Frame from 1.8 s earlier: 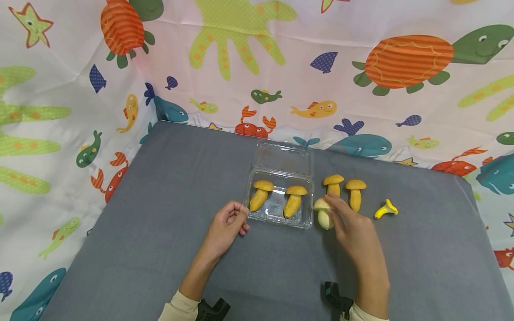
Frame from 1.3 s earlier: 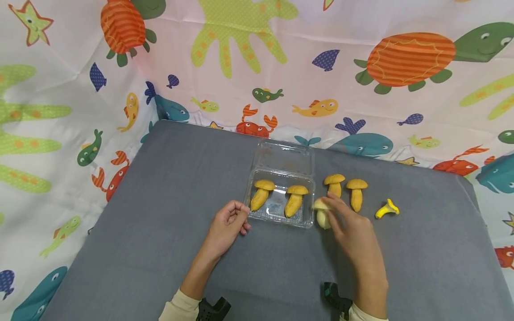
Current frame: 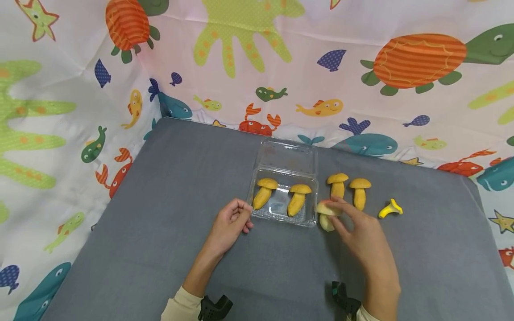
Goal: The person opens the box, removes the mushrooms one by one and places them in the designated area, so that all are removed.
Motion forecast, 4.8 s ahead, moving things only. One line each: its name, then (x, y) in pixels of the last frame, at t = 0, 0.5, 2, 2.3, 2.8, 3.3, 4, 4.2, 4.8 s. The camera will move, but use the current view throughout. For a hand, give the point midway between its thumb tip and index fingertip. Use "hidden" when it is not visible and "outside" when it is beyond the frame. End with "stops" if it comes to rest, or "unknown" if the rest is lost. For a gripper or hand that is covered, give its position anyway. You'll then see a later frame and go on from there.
ochre-yellow toy mushroom: (298, 199) (298, 199) (298, 199) (298, 199) (298, 199) (291, 201) (290, 202) stops
right hand: (329, 210) (330, 208) (302, 195) (300, 194) (297, 192) (294, 193) stops

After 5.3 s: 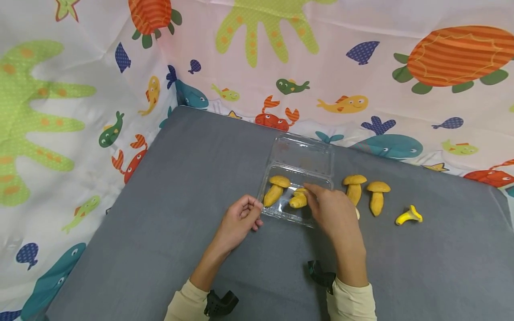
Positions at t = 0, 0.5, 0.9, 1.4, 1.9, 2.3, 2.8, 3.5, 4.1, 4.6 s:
ochre-yellow toy mushroom: (300, 198) (298, 197) (306, 196) (325, 195) (352, 198) (364, 201) (372, 209) (375, 218) (373, 221) (371, 222)
right hand: (306, 190) (305, 188) (312, 188) (331, 187) (359, 189) (372, 192) (379, 197) (380, 206) (379, 209) (377, 211)

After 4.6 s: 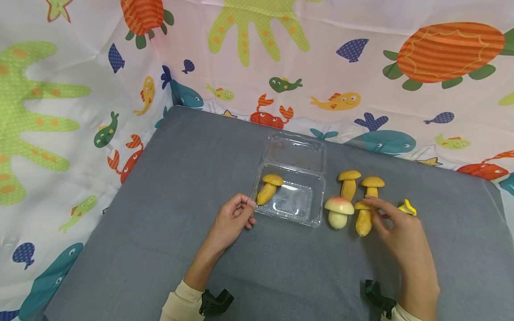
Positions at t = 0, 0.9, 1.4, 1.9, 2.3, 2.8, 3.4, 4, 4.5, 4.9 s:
right hand: (370, 207) (367, 209) (369, 212) (375, 213) (390, 207) (391, 201) (380, 187) (352, 167) (318, 160) (294, 172)

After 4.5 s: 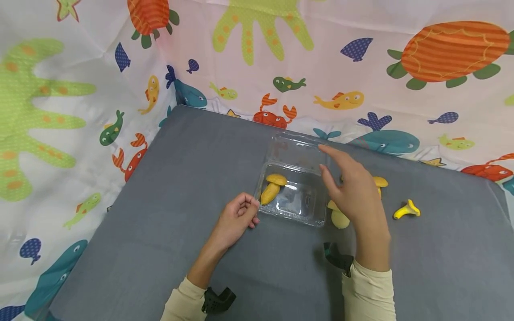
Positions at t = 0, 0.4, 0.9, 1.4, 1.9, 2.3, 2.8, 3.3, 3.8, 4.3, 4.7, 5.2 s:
right hand: (321, 159) (297, 170) (283, 180) (280, 182) (277, 183) (278, 183) (277, 182) (277, 182) (281, 180) (281, 180) stops

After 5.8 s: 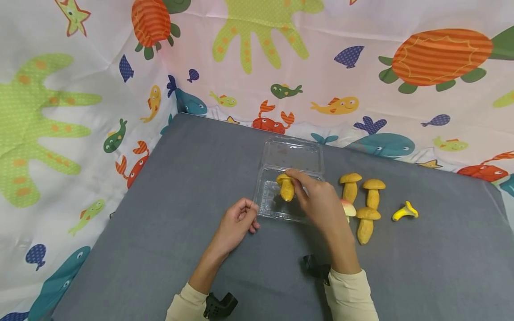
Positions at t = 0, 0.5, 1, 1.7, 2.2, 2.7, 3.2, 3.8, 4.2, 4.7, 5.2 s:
ochre-yellow toy mushroom: (286, 186) (294, 184) (303, 182) (314, 183) (320, 185) (329, 186) (341, 187) (357, 193) (368, 198) (385, 204) (393, 211)
right hand: (291, 177) (299, 175) (308, 173) (321, 173) (327, 175) (336, 177) (348, 178) (364, 184) (376, 189) (392, 194) (400, 201)

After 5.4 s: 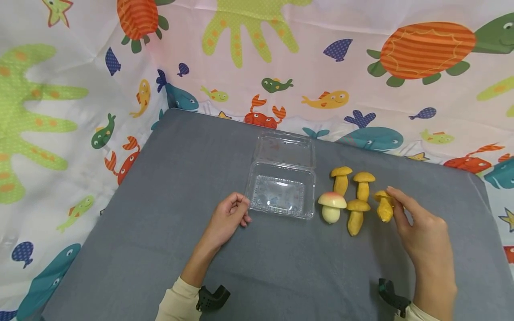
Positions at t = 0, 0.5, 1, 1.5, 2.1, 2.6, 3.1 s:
ochre-yellow toy mushroom: (385, 206) (385, 213) (381, 218) (378, 221) (380, 228) (381, 231) (381, 232)
right hand: (390, 196) (389, 206) (385, 212) (382, 214) (382, 216) stops

